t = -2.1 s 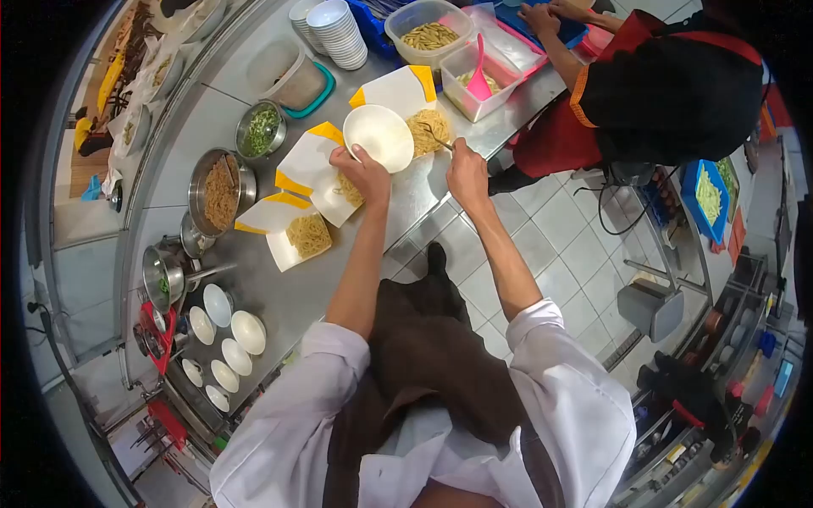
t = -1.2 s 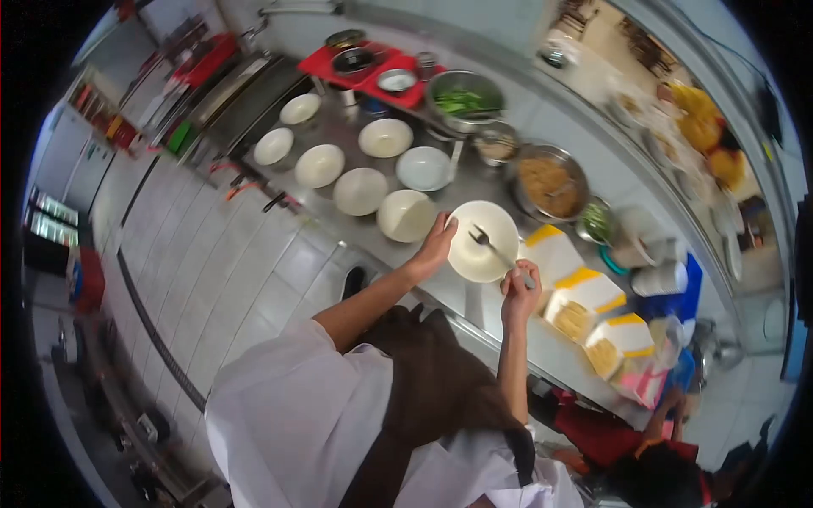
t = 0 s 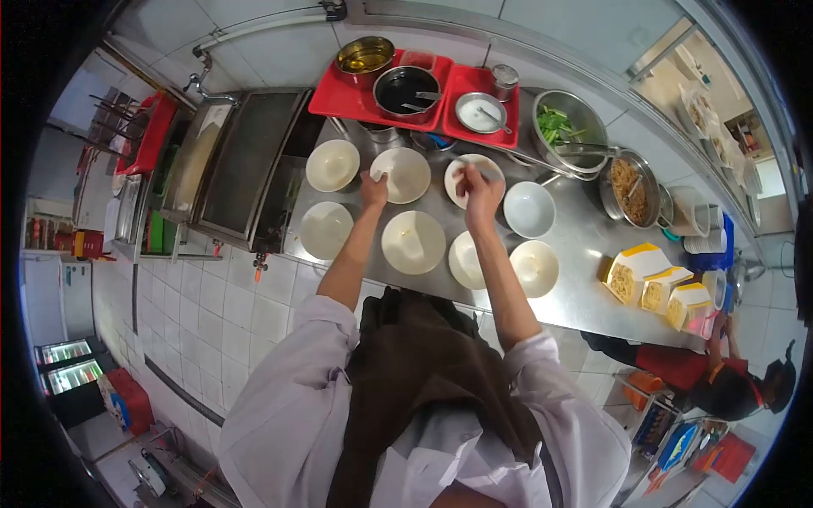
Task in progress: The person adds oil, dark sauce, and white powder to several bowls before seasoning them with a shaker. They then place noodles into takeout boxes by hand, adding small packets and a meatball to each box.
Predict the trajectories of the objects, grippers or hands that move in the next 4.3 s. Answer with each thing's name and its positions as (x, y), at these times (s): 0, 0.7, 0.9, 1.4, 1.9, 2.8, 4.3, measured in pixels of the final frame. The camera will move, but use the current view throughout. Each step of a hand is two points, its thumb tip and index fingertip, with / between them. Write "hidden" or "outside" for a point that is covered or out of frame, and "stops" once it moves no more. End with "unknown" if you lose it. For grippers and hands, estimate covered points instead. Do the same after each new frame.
steel pot of yellow oil: (365, 61) (365, 61) (365, 61) (364, 55) (347, 57) (287, 145) (285, 160)
long steel oil spoon: hidden (365, 61) (362, 62) (354, 63) (346, 65) (311, 152) (327, 153)
left hand: (384, 172)/(368, 170) (315, 127)/(314, 121) (344, 65)/(336, 61) (352, 73)/(358, 77) (333, 77)/(332, 76) (270, 143)/(288, 142) (267, 161)/(276, 167)
right hand: (470, 162)/(463, 171) (391, 131)/(389, 132) (367, 153)/(366, 150) (349, 173)/(351, 175) (340, 63)/(368, 67) (311, 149)/(323, 147) (331, 165)/(333, 164)

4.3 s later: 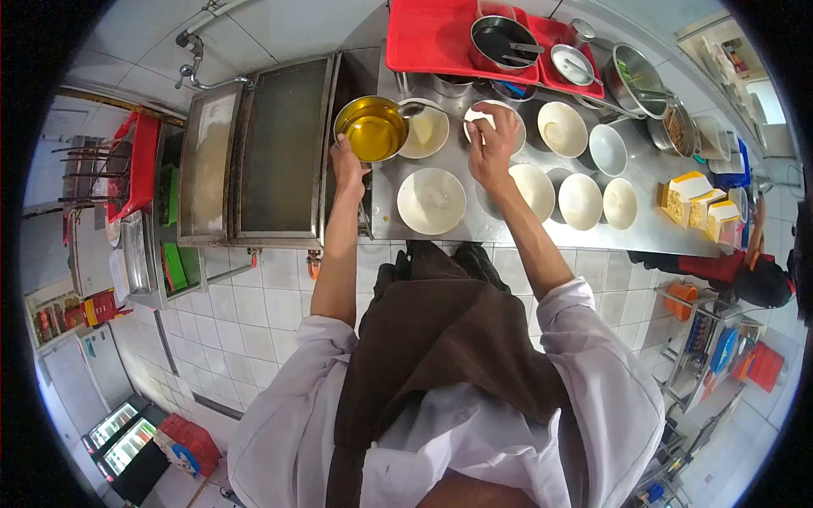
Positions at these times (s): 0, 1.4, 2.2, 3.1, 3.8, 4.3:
steel pot of yellow oil: (371, 128) (396, 178) (459, 120) (512, 157) (501, 181) (553, 154)
long steel oil spoon: (438, 112) (441, 178) (527, 119) (540, 166) (567, 195) (563, 164)
left hand: (341, 134)/(344, 141) (359, 172)/(366, 170) (425, 114)/(418, 123) (476, 147)/(462, 147) (468, 168)/(454, 167) (525, 139)/(509, 144)
right hand: (466, 126)/(471, 124) (469, 199)/(476, 202) (558, 122)/(557, 121) (578, 162)/(575, 170) (592, 223)/(595, 222) (596, 167)/(591, 173)

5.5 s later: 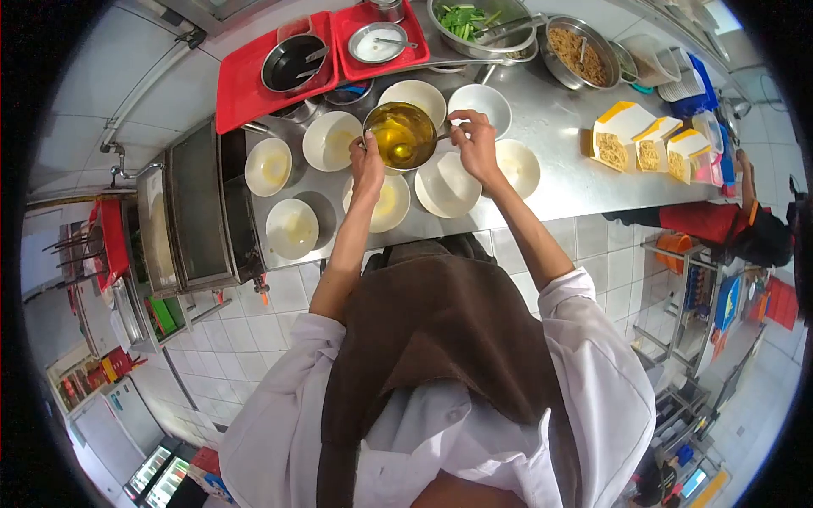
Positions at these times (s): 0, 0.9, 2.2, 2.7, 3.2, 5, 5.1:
steel pot of yellow oil: (399, 136) (402, 173) (466, 136) (371, 149) (222, 143) (246, 64) (246, 64)
long steel oil spoon: (428, 141) (468, 180) (542, 173) (441, 134) (253, 134) hidden hidden
steel pot of dark sauce: (295, 65) (295, 65) (295, 65) (295, 65) (295, 65) (304, 47) (318, 46)
left hand: (366, 132)/(360, 139) (372, 159)/(364, 162) (436, 119)/(424, 122) (330, 147)/(347, 146) (195, 151)/(219, 142) (272, 62)/(276, 67) (288, 67)/(283, 65)
right hand: (454, 130)/(456, 139) (493, 213)/(496, 211) (560, 194)/(562, 192) (483, 158)/(487, 161) (255, 123)/(269, 123) (342, 58)/(346, 52) (346, 54)/(350, 47)

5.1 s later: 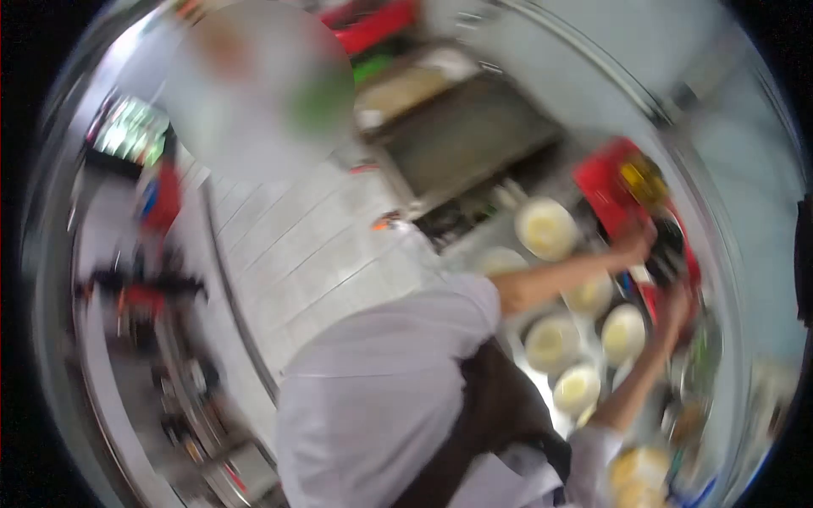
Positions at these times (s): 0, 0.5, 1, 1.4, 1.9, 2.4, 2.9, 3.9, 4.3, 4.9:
steel pot of dark sauce: (663, 249) (597, 241) (555, 233) (520, 229) (516, 203) (521, 205) (565, 237) (601, 282) (600, 285) (585, 307)
steel measuring spoon: hidden hidden hidden (548, 245) (577, 232) (567, 244) (599, 283) (619, 321) (638, 350) (602, 351)
steel measuring spoon: hidden hidden hidden (539, 235) (538, 206) (543, 209) (587, 247) (624, 296) (627, 301) (609, 322)
left hand: (648, 237)/(646, 226) (574, 228)/(563, 226) (522, 243)/(526, 237) (496, 213)/(494, 208) (493, 190)/(491, 188) (498, 191)/(495, 191) (547, 219)/(540, 215) (588, 267)/(580, 259) (592, 274)/(579, 258) (570, 290)/(563, 278)
right hand: (660, 277)/(664, 273) (619, 258)/(620, 259) (591, 258)/(585, 253) (578, 244)/(569, 258) (603, 237)/(595, 250) (575, 256)/(575, 253) (618, 298)/(604, 301) (632, 333)/(623, 331) (649, 366)/(643, 363) (604, 359)/(603, 356)

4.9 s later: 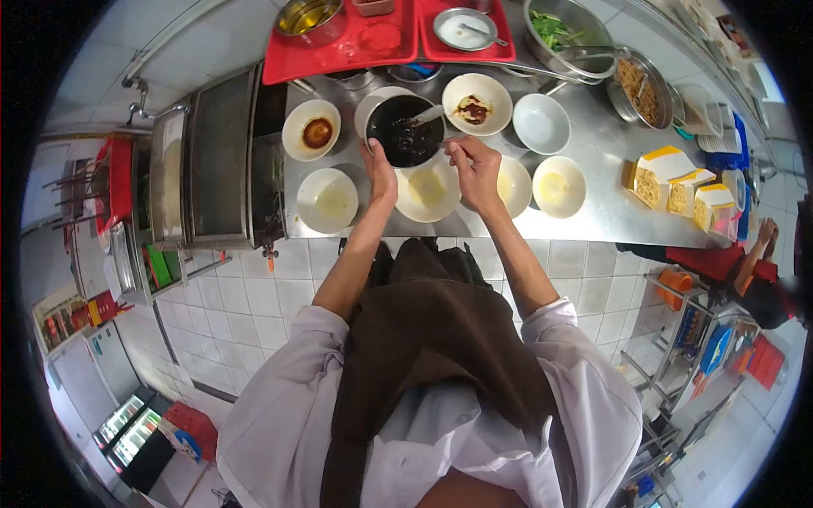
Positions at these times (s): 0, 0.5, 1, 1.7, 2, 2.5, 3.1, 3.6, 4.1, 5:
steel pot of dark sauce: (405, 131) (325, 208) (271, 251) (289, 232) (318, 223) (362, 204) (381, 199) (457, 188) (438, 180) (401, 162)
steel measuring spoon: (434, 145) (341, 211) (285, 250) (303, 233) (335, 228) (381, 209) (401, 206) (476, 201) (457, 191) (426, 172)
steel measuring spoon: (426, 116) (322, 195) (291, 222) (327, 221) (325, 234) (414, 194) (459, 191) (492, 195) (533, 200) (434, 157)
left hand: (365, 141)/(363, 138) (290, 224)/(295, 211) (249, 268)/(255, 257) (262, 248)/(268, 237) (283, 236)/(291, 222) (328, 215)/(327, 202) (350, 208)/(342, 196) (423, 187)/(415, 174) (407, 179)/(399, 169) (357, 160)/(363, 150)
right hand: (451, 146)/(450, 144) (327, 182)/(339, 178) (306, 200)/(314, 206) (353, 224)/(358, 224) (354, 234)/(360, 235) (453, 191)/(459, 198) (491, 206)/(497, 209) (516, 195)/(520, 203) (557, 208)/(559, 216) (453, 152)/(464, 153)

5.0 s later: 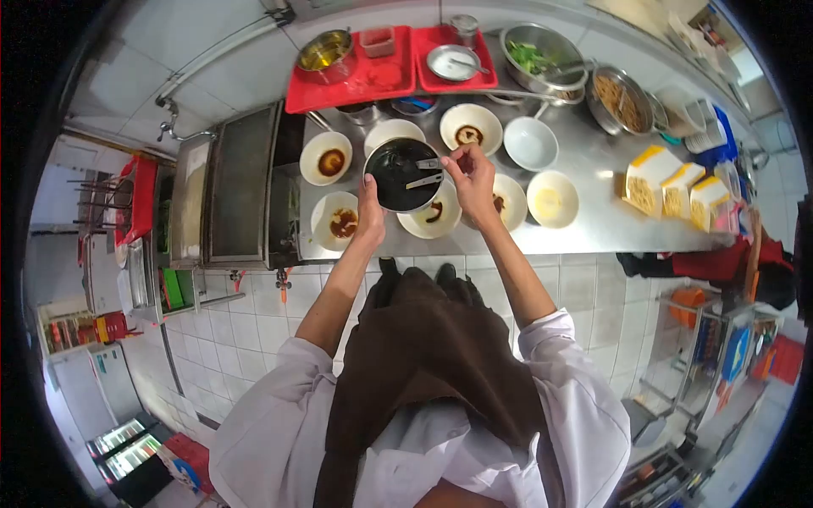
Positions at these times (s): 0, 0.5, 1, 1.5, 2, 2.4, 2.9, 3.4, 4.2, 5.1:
steel pot of dark sauce: (403, 174) (363, 82) (381, 59) (376, 66) stops
steel measuring spoon: (424, 182) (380, 87) (392, 66) stops
steel measuring spoon: (429, 164) (385, 75) (401, 57) (397, 62) stops
small clear plastic seasoning tub: (377, 42) (377, 42) (377, 42) (377, 42) (379, 28) (343, 57) (296, 160) (289, 146) (296, 152) (367, 139)
small metal seasoning spoon: hidden hidden hidden hidden hidden (344, 58) (294, 157) (291, 142) (314, 146) (391, 140)
left hand: (364, 174)/(371, 170) (331, 82)/(337, 87) (359, 59)/(350, 61) (350, 85)/(334, 71) (316, 147)/(309, 133) (292, 92)/(295, 85) (272, 159)/(278, 152) (271, 146)/(268, 138) (279, 152)/(274, 144) (352, 135)/(341, 127)
right hand: (445, 159)/(455, 159) (392, 83)/(397, 86) (405, 63)/(408, 69) (399, 30)/(406, 30) (391, 20)/(399, 21) (355, 41)/(365, 42) (300, 152)/(315, 148) (309, 140)/(314, 139) (336, 150)/(338, 149) (407, 150)/(409, 149)

